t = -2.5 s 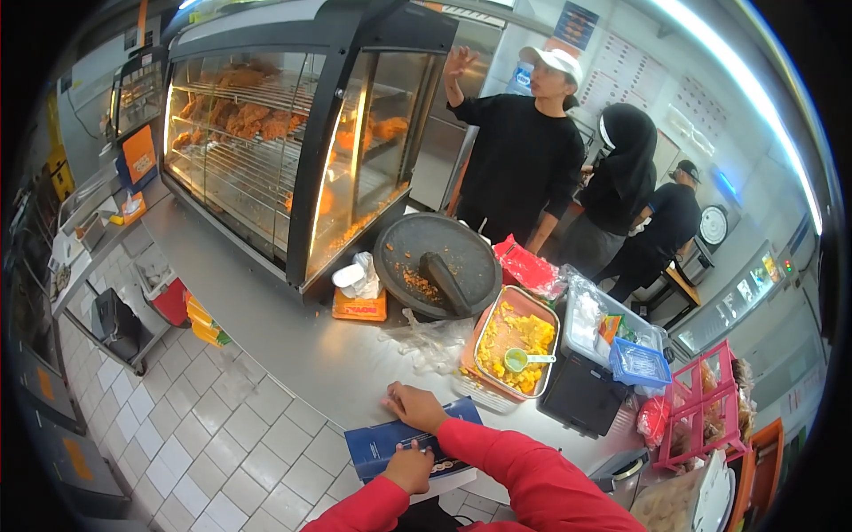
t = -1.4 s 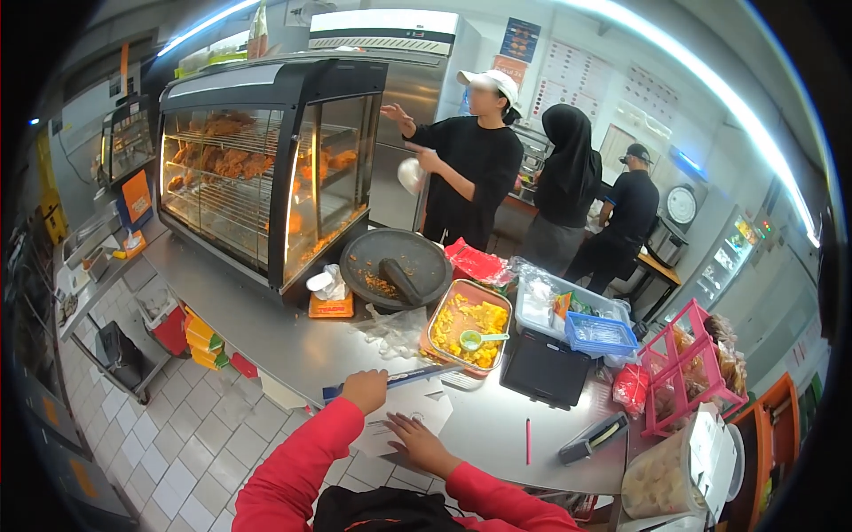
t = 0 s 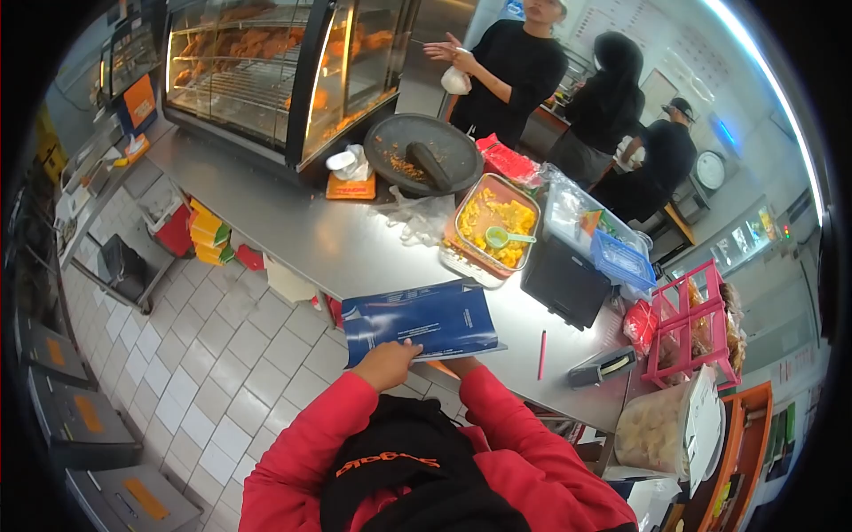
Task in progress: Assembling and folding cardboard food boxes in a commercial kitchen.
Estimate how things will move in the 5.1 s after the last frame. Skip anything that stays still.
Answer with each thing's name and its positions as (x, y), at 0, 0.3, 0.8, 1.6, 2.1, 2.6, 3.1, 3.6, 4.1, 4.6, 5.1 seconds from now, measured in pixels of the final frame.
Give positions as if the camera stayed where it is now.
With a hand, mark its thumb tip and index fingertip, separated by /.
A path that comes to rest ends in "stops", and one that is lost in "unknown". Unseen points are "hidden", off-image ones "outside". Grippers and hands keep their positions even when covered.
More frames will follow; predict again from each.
stack of flat blue-and-white box blanks: (419, 326) (409, 325) (406, 312) (405, 296) (403, 298) (455, 279) (484, 315) (460, 323) (467, 329) stops
left hand: (410, 360)/(420, 349) (409, 367)/(422, 350) (409, 378)/(420, 358) (418, 379)/(424, 370) (417, 382)/(426, 369) (383, 298)/(398, 286) (344, 301)/(342, 283) (352, 311)/(338, 283) (333, 363)/(344, 345) (322, 342)/(340, 335) (334, 334)/(341, 331)
right hand: (437, 350)/(437, 333) (504, 317)/(504, 312) (378, 276)/(385, 273) (379, 295)/(371, 285) (369, 296)/(372, 292) (435, 248)/(433, 248) (393, 396)/(394, 356) (395, 378)/(391, 357) (404, 364)/(405, 361) (398, 361)/(402, 360) (396, 364)/(395, 349)

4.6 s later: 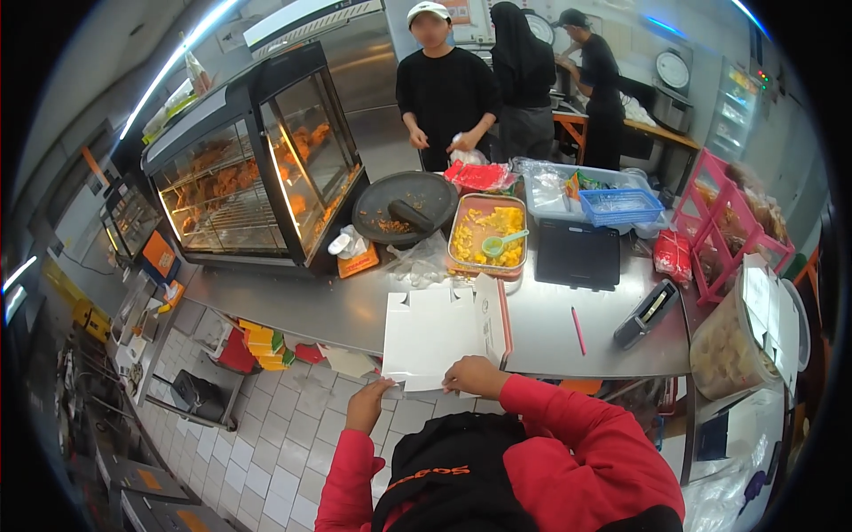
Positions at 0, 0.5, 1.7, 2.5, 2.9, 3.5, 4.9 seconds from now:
blue-and-white cardboard food box: (439, 338) (439, 337) (439, 333) (443, 343) (433, 359) (407, 374) (388, 424)
left hand: (377, 393)/(391, 382) (384, 383)/(390, 379) (390, 384)/(390, 379) (385, 379)/(379, 360) (395, 377)/(384, 369) (371, 409)/(356, 391) (365, 421)/(340, 402)
right hand: (447, 387)/(451, 385) (449, 391)/(445, 379) (440, 372)/(433, 369) (431, 355)/(430, 345) (421, 364)/(422, 362) (420, 383)/(409, 362) (404, 434)/(375, 404)

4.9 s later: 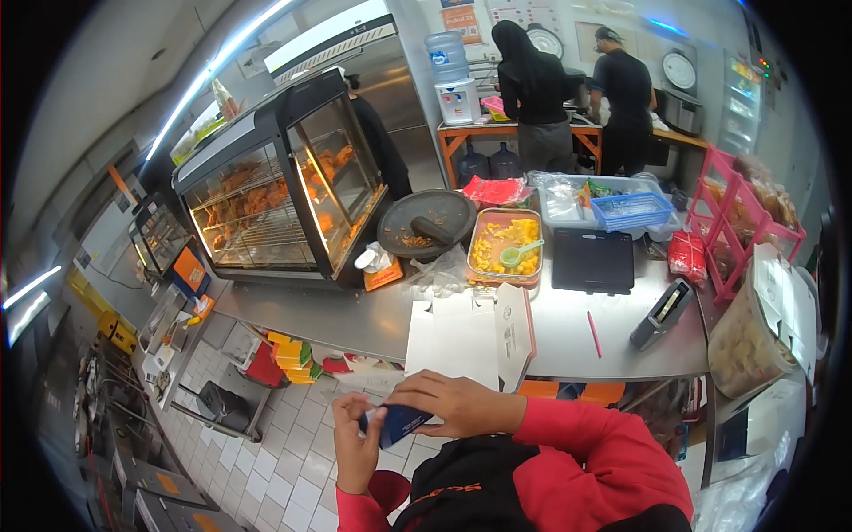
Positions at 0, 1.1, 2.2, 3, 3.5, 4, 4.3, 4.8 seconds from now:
blue-and-white cardboard food box: (406, 419) (523, 524) outside outside outside outside outside (508, 528)
left hand: (385, 417)/(362, 399) outside/(503, 531) outside outside outside outside outside (475, 524)/(469, 531)
right hand: (421, 430)/(394, 398) outside/(537, 517) outside outside outside outside outside outside/(514, 523)

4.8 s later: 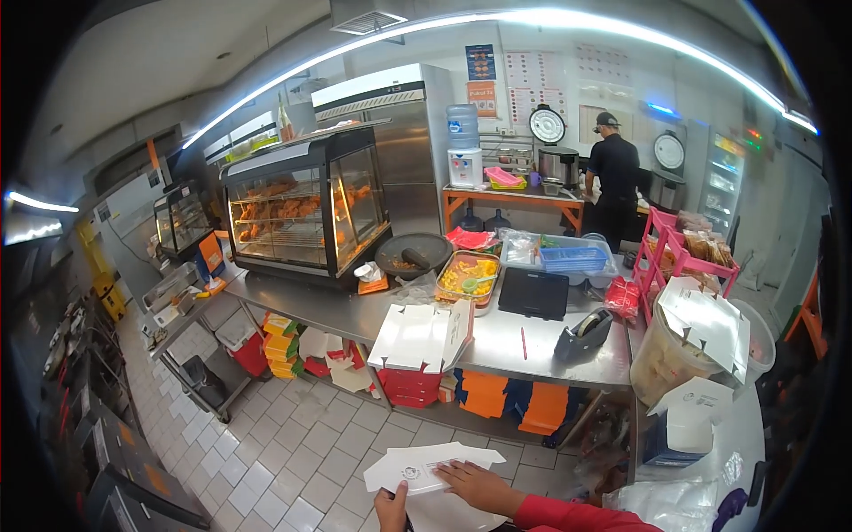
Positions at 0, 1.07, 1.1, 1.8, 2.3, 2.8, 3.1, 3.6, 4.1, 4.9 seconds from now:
blue-and-white cardboard food box: (434, 488) outside outside outside outside (520, 443) (689, 415) (691, 426) (692, 421) (694, 413)
left hand: (407, 486)/(401, 496) outside outside outside outside/(275, 523) (445, 459)/(436, 439) (588, 476)/(599, 449) (639, 469)/(652, 463) (648, 481)/(661, 466) (644, 460)/(655, 438)
right hand: (449, 492)/(437, 472) outside outside outside outside/(355, 522) (558, 471)/(580, 445) (700, 440)/(706, 435) (709, 457)/(720, 441) (713, 448)/(721, 441) (666, 440)/(669, 444)

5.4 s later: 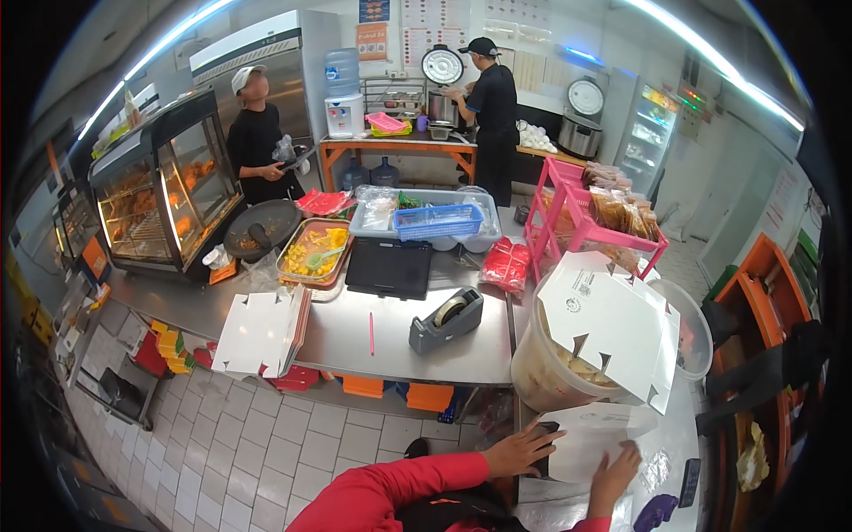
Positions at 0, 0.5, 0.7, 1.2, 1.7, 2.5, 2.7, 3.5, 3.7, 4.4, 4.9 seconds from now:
blue-and-white cardboard food box: (588, 442) (591, 442) (588, 436) (591, 439) (573, 432) stops
left hand: (538, 476)/(555, 448) (536, 482)/(552, 448) (535, 474)/(548, 438) (538, 476)/(556, 437) (412, 453)/(417, 432) (226, 381)/(220, 382) (230, 376)/(222, 376) (244, 394)/(228, 378) (238, 382)/(226, 369) (220, 349)/(203, 344) (256, 342)/(250, 328)
right hand: (607, 453)/(619, 443) (622, 438)/(624, 437) (619, 432)/(619, 433) (621, 433)/(621, 436) (628, 449)/(617, 451) (274, 384)/(268, 374) (264, 389)/(257, 374) (273, 378)/(276, 378) (272, 369)/(277, 371) (275, 376)/(279, 378) (276, 376)/(280, 376)

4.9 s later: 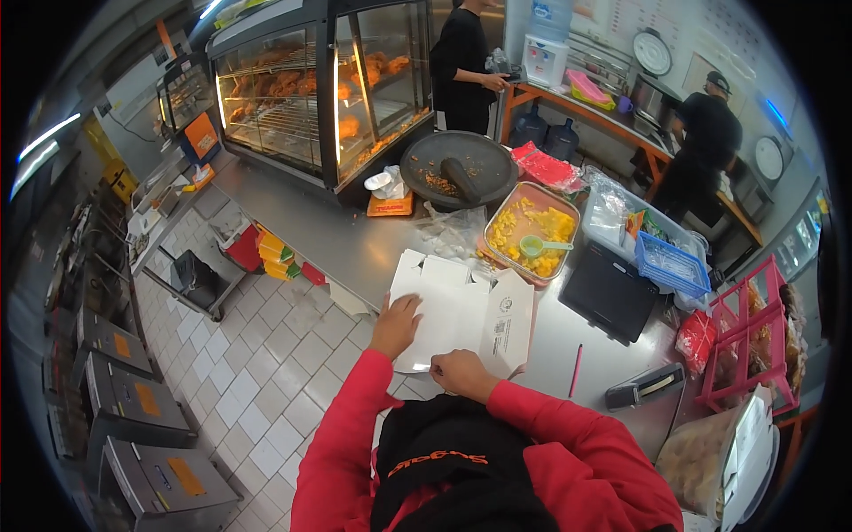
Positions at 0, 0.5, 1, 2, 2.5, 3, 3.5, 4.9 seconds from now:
blue-and-white cardboard food box: (454, 322) (455, 325) (448, 321) (451, 322) (463, 332) (480, 350) (485, 352) (461, 396)
left hand: (414, 315)/(412, 295) (420, 300)/(408, 277) (344, 315)/(343, 322) (389, 366)/(381, 349) (393, 368)/(386, 346) (384, 359)/(372, 349) (418, 393)/(413, 382) (400, 378)/(379, 351)
right hand: (434, 372)/(438, 372) (433, 375)/(437, 375) (431, 373)/(435, 373) (429, 356)/(428, 357) (442, 331)/(441, 327) (448, 350)/(450, 346) (445, 374)/(445, 370) (438, 406)/(425, 365)

